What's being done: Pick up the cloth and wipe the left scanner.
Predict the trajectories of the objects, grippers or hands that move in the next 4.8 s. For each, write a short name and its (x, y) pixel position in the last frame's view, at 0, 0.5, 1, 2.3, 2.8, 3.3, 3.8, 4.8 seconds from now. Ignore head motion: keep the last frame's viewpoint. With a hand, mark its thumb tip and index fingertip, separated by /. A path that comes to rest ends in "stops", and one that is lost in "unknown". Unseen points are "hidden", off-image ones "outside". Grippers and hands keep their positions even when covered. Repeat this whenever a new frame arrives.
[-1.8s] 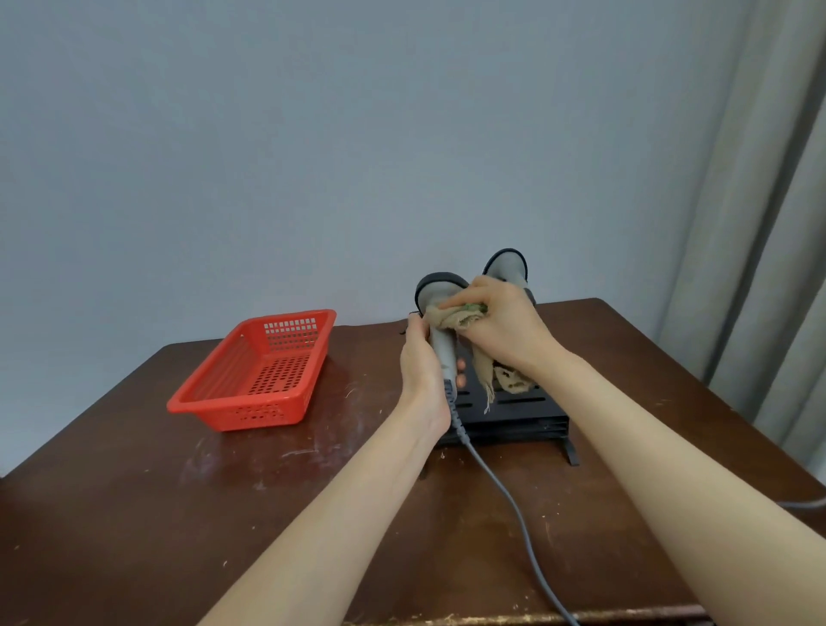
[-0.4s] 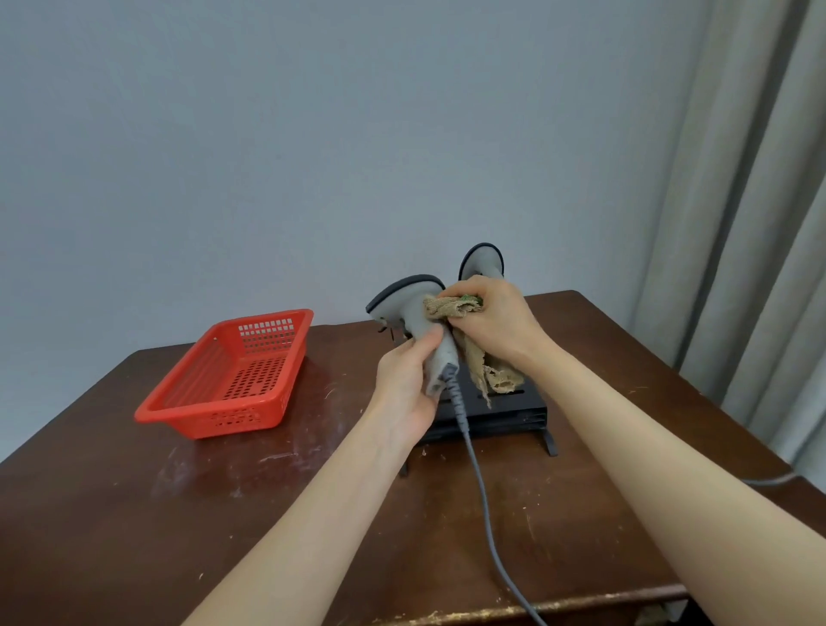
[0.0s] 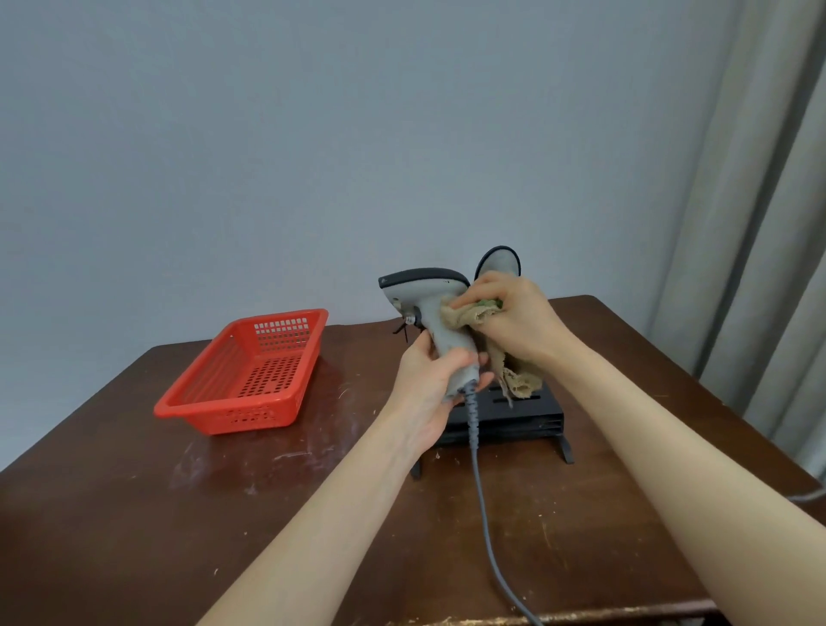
grey corded barcode scanner: (439, 316) (440, 319) (439, 324) (442, 314) (441, 306) (432, 319) (439, 333) (433, 334)
frayed beige cloth: (485, 336) (483, 348) (479, 354) (465, 337) (464, 351) (504, 394) (475, 345) (472, 347)
left hand: (479, 354)/(473, 325) (465, 361)/(470, 332) (428, 307)/(473, 325) (417, 302)/(481, 324) (423, 306)/(480, 325) (403, 311)/(460, 325) (408, 317)/(465, 330) (411, 328)/(457, 339)
right hand: (446, 312)/(443, 308) (444, 321)/(438, 316) (439, 334)/(434, 328) (436, 321)/(427, 318) (440, 339)/(426, 335) (457, 370)/(445, 376) (460, 323)/(441, 313) (436, 324)/(427, 317)

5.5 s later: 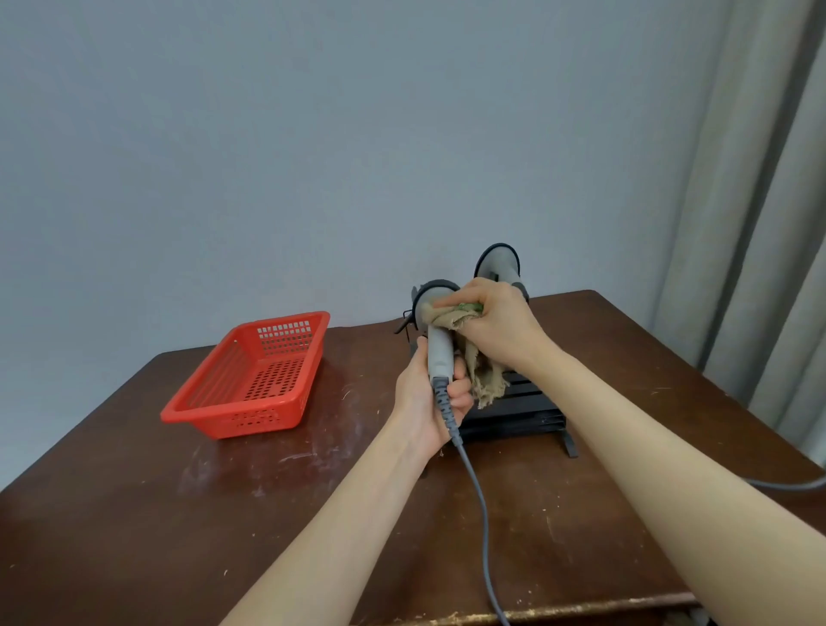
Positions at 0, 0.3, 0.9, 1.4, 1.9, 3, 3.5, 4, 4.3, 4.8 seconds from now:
grey corded barcode scanner: (438, 329) (428, 321) (429, 318) (432, 326) (443, 330) (441, 312) (435, 315) (435, 319) (440, 315) (436, 320)
frayed beige cloth: (470, 341) (477, 372) (482, 329) (472, 323) (476, 330) (466, 365) (476, 391) (487, 391) (468, 354) (466, 380)
left hand: (425, 334)/(460, 357) (415, 332)/(445, 351) (413, 315)/(466, 323) (423, 328)/(446, 341) (432, 330)/(452, 340) (418, 327)/(448, 333) (412, 330)/(446, 339) (408, 327)/(449, 338) (418, 320)/(455, 336) (411, 325)/(449, 337)
right hand: (433, 313)/(427, 305) (435, 349)/(424, 348) (473, 307)/(466, 297) (458, 300)/(447, 286) (468, 308)/(442, 297) (445, 345)/(422, 337) (439, 367)/(422, 362) (447, 362)/(434, 360) (447, 337)/(424, 332) (449, 344)/(418, 332)

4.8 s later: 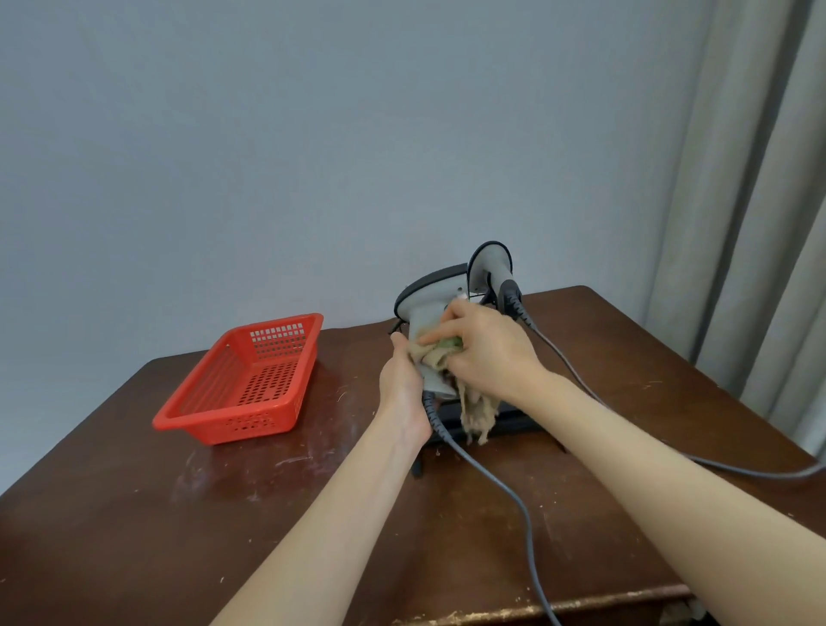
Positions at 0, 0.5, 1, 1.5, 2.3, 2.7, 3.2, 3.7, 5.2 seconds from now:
grey corded barcode scanner: (429, 320) (413, 318) (418, 319) (420, 323) (422, 322) (419, 325) (411, 326) (414, 327) (433, 363)
frayed beige cloth: (460, 379) (485, 369) (457, 369) (456, 383) (466, 369) (458, 372) (465, 346) stops
left hand: (403, 325)/(442, 336) (391, 332)/(430, 348) (407, 324)/(443, 337) (413, 327)/(445, 337) (418, 325)/(450, 333) (411, 326)/(449, 336) (395, 324)/(447, 338) (401, 321)/(449, 340) (454, 346)/(459, 361)
right hand: (441, 344)/(411, 332) (465, 335)/(455, 331) (417, 347)/(421, 347) (423, 368)/(410, 361) (435, 349)/(426, 342) (428, 357)/(415, 351) (455, 318)/(439, 301) (445, 325)/(428, 315) (466, 320)/(440, 291)

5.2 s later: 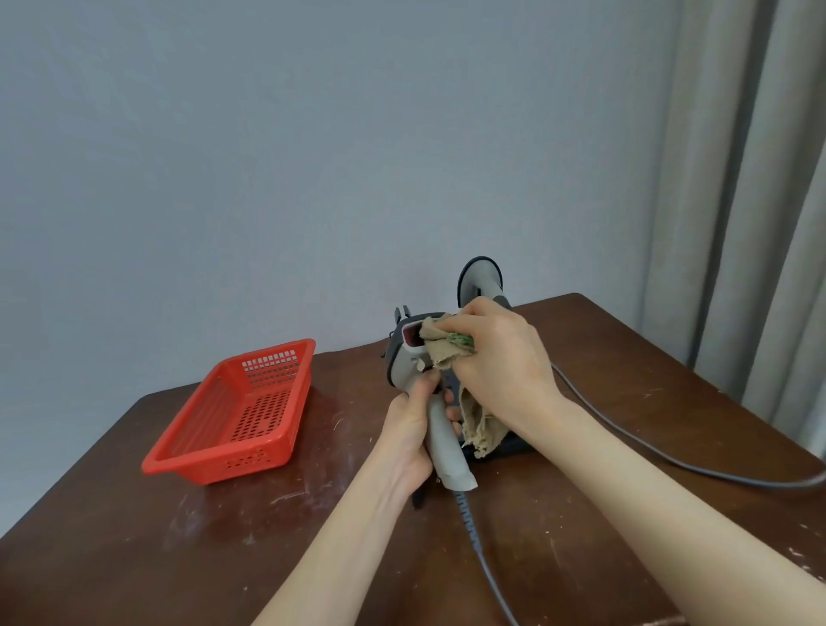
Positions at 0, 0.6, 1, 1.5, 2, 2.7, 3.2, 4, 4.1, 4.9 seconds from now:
grey corded barcode scanner: (426, 387) (427, 383) (424, 382) (419, 383) (415, 382) (420, 387) (427, 385) (418, 370) stops
frayed beige cloth: (460, 372) (450, 370) (454, 369) (475, 376) (487, 372) (455, 379) (460, 381) (508, 369) (494, 369) (468, 372)
left hand: (446, 369)/(453, 383) (459, 360)/(461, 378) (455, 364)/(456, 380) (444, 375)/(442, 388) (438, 373)/(438, 384) (452, 378)/(451, 393) (462, 371)/(460, 388) (445, 366)/(441, 378) stops
right hand: (455, 343)/(427, 315) (444, 341)/(412, 313) (445, 340)/(413, 312) (463, 337)/(436, 315) (472, 318)/(461, 308) (437, 355)/(420, 337) (448, 342)/(431, 326) (484, 311)/(479, 307) (472, 317)/(462, 309) (459, 336)/(433, 326)

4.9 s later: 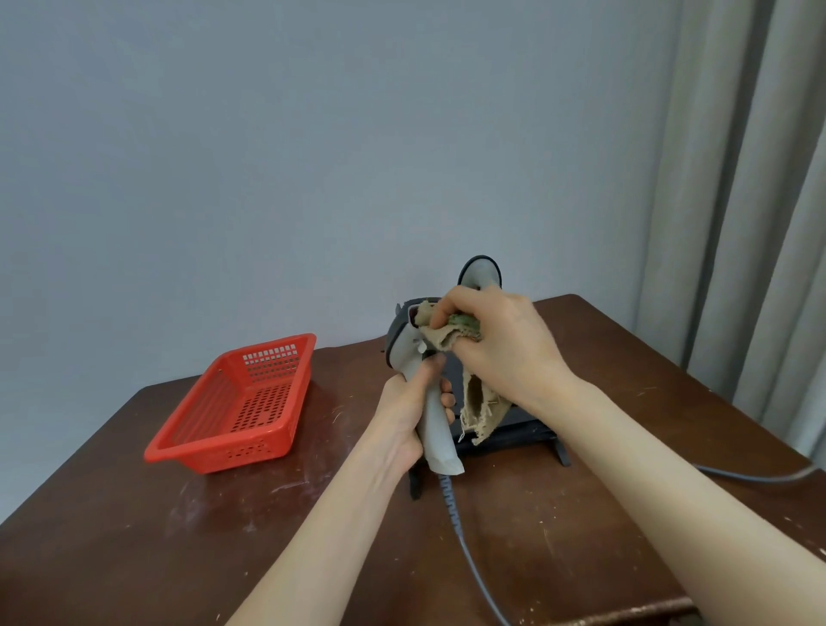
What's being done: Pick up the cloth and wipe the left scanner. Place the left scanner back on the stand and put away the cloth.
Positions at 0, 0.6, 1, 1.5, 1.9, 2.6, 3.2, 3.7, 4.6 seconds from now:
grey corded barcode scanner: (423, 368) (400, 357) (406, 363) (415, 326) (428, 259) (400, 279) (392, 290) (392, 303) (394, 301)
frayed beige cloth: (467, 367) (520, 408) (497, 468) (519, 476) stops
left hand: (449, 360)/(447, 375) (428, 348)/(429, 366) (425, 343)/(423, 358) (419, 327)/(418, 318) (396, 291)/(407, 263) (428, 354)/(391, 336) (417, 350)/(402, 354) (412, 353)/(401, 353) (416, 353)/(397, 333)
right hand: (458, 331)/(433, 321) (497, 379)/(478, 352) (505, 460)/(481, 457) (402, 398)/(416, 352) (422, 288)/(430, 316) (400, 306)/(414, 322) (396, 313)/(410, 326) (394, 321)/(404, 314) (392, 305)/(410, 316)

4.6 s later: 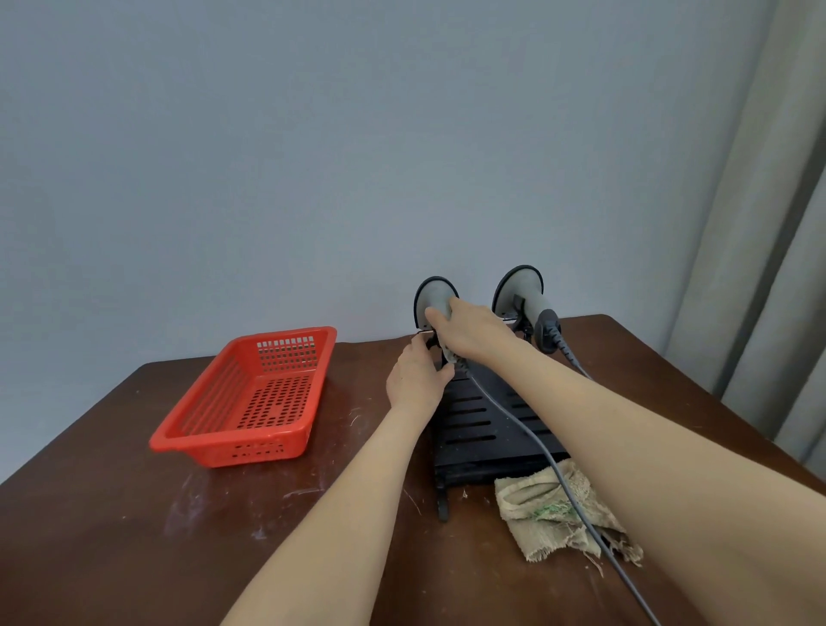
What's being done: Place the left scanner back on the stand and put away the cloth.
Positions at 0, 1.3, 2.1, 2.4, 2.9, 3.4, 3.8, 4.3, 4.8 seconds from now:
frayed beige cloth: (560, 512) (566, 515) (596, 449) (545, 351) (373, 311) (305, 329) (274, 366) (275, 407) (267, 404)
left hand: (450, 362)/(429, 338) (544, 410)/(561, 402) (532, 341)/(545, 336) (513, 301)/(514, 300) (352, 314)/(357, 330) (285, 326)/(292, 326) (253, 360)/(259, 365) (264, 400)/(272, 391) (251, 384)/(245, 375)
right hand: (433, 308)/(448, 322) (555, 465)/(615, 491) (589, 411)/(592, 406) (578, 329)/(582, 314) (388, 287)/(402, 321) (318, 330)/(314, 322) (295, 358)/(286, 332) (279, 382)/(277, 377) (285, 370)/(280, 366)

